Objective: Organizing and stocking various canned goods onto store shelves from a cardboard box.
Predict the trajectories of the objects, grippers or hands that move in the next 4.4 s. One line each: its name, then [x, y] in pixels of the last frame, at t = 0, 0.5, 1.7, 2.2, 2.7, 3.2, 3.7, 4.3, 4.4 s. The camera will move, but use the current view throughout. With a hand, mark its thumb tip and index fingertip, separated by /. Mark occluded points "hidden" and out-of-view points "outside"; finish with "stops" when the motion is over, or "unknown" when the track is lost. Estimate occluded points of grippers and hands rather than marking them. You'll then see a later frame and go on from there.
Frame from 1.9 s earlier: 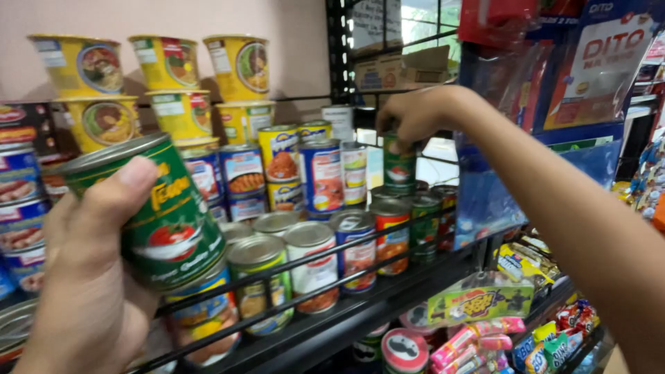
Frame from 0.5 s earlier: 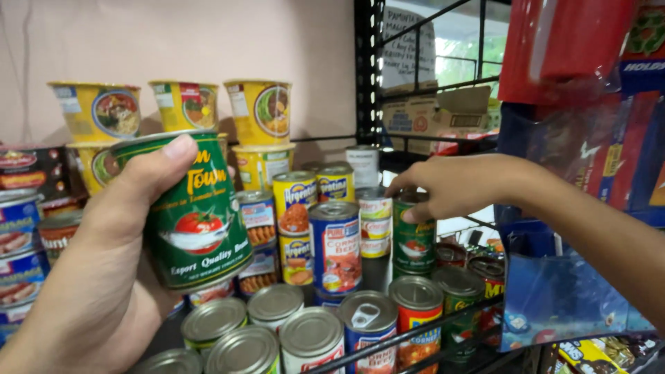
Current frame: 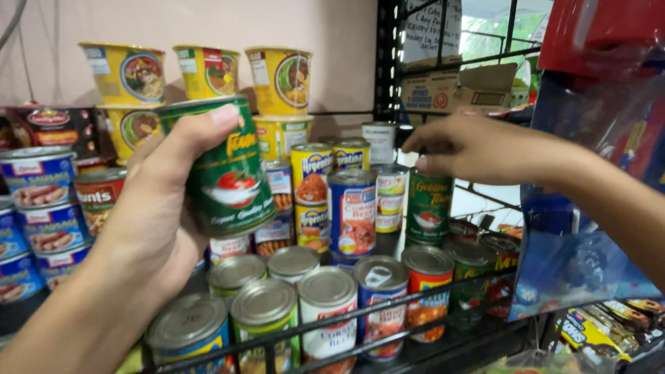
green Golden Town sardines can: [220, 166] [239, 183] [162, 236] [180, 259] hidden hidden hidden hidden hidden
left hand: [219, 118]/[235, 119] [265, 161]/[265, 142] [175, 233]/[194, 184] [196, 267]/[199, 245] [190, 284]/[210, 260] [160, 243]/[157, 236] unknown
right hand: [415, 173]/[403, 149] [389, 166]/[410, 146] [130, 220]/[141, 162] [160, 236]/[174, 211] [167, 233]/[178, 222] [53, 249]/[65, 228] unknown

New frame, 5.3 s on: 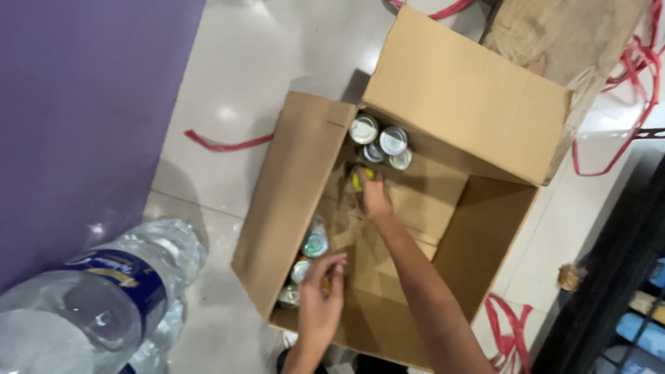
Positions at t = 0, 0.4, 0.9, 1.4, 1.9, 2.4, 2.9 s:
green and yellow Mega sardines can: [362, 180] [364, 276] [347, 286] [340, 294] outside hidden hidden
red Hunt's pork and beans can: [363, 130] [363, 130] [372, 154] [375, 162] hidden hidden hidden
left hand: [339, 268]/[342, 257] [372, 282]/[335, 234] [326, 270]/[367, 287] [319, 272]/[363, 273] outside unknown
right hand: [363, 196]/[359, 168] [389, 268]/[368, 237] [354, 181]/[368, 152] [377, 169]/[396, 136] unknown

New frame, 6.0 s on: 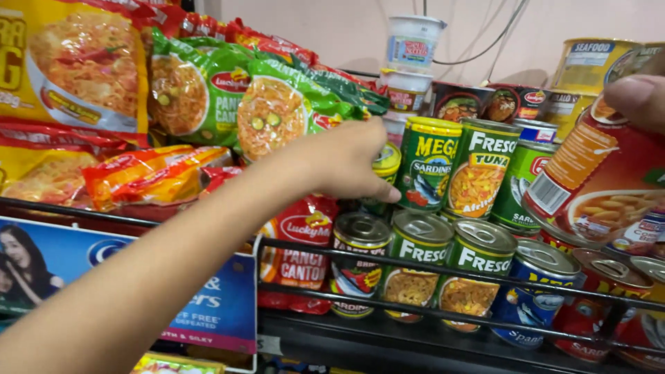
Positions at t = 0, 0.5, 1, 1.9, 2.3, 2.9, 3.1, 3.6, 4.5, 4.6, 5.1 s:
green and yellow Mega sardines can: [382, 171] [377, 185] [362, 189] [373, 187] [365, 186] [356, 189] [358, 190] [353, 203] hidden hidden hidden
red Hunt's pork and beans can: hidden hidden [551, 170] [521, 172] [529, 171] [442, 93] [454, 108] [466, 116] [463, 54] [475, 61] [475, 66]
left hand: [399, 196]/[389, 127] [394, 194]/[372, 171] [387, 204]/[371, 196] [387, 206]/[365, 188] [382, 206]/[383, 179] [380, 201]/[374, 159] [380, 202]/[371, 160] [384, 218]/[380, 221] [445, 202]/[450, 162] [438, 202]/[441, 169] [429, 208]/[433, 158]

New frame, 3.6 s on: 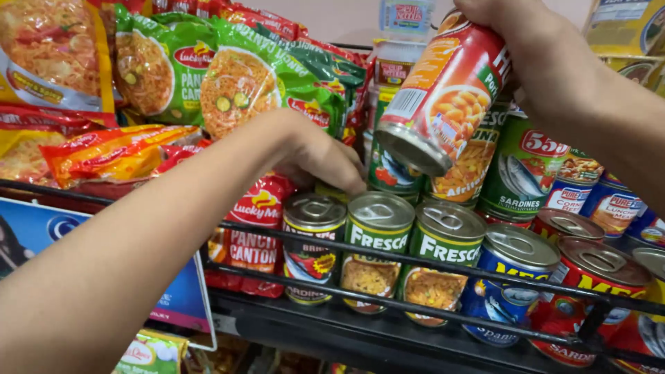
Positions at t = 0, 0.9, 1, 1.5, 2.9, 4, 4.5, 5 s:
red Hunt's pork and beans can: [447, 93] [453, 23] [467, 30] [465, 36] [350, 154] [351, 143] [346, 144] [345, 144]
left hand: [364, 205]/[365, 209] [423, 189]/[435, 145] [417, 189]/[426, 153] [407, 196]/[419, 142] [358, 169]/[308, 60] [357, 197]/[316, 69] [347, 199]/[313, 70] [347, 190]/[317, 65]
right hand: [467, 1]/[447, 41] outside outside/[464, 2] [466, 17]/[463, 26] [327, 120]/[358, 92] [343, 135]/[368, 89] [338, 136]/[360, 103] [330, 124]/[359, 107]

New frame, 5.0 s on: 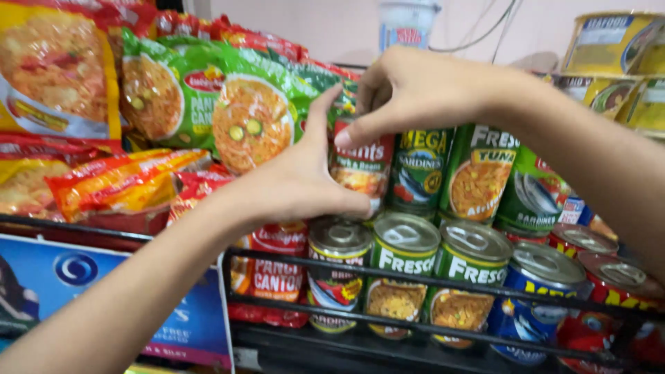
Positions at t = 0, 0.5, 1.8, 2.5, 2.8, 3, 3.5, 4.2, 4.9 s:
left hand: [366, 209]/[330, 87] [387, 201]/[341, 95] [374, 220]/[348, 94] [343, 209]/[325, 155] outside outside unknown
right hand: [349, 146]/[373, 128] [350, 150]/[374, 127] [420, 156]/[414, 113] outside outside outside unknown

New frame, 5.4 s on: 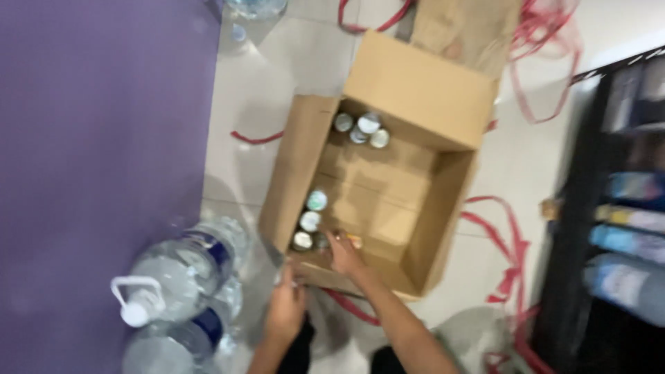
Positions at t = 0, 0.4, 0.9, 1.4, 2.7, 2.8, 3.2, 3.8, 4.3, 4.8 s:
yellow Argentina meat can: [310, 221] [329, 208] [342, 265] [318, 259] hidden hidden hidden hidden hidden hidden
white Century tuna can: [317, 199] [317, 199] [317, 199] [334, 215] hidden hidden hidden hidden hidden hidden
left hand: [298, 286]/[292, 258] [305, 246]/[307, 228] [345, 259]/[353, 266] [303, 252]/[318, 266] unknown
right hand: [325, 248]/[322, 224] [338, 229]/[333, 208] [359, 260]/[348, 242] [334, 229]/[341, 206] unknown

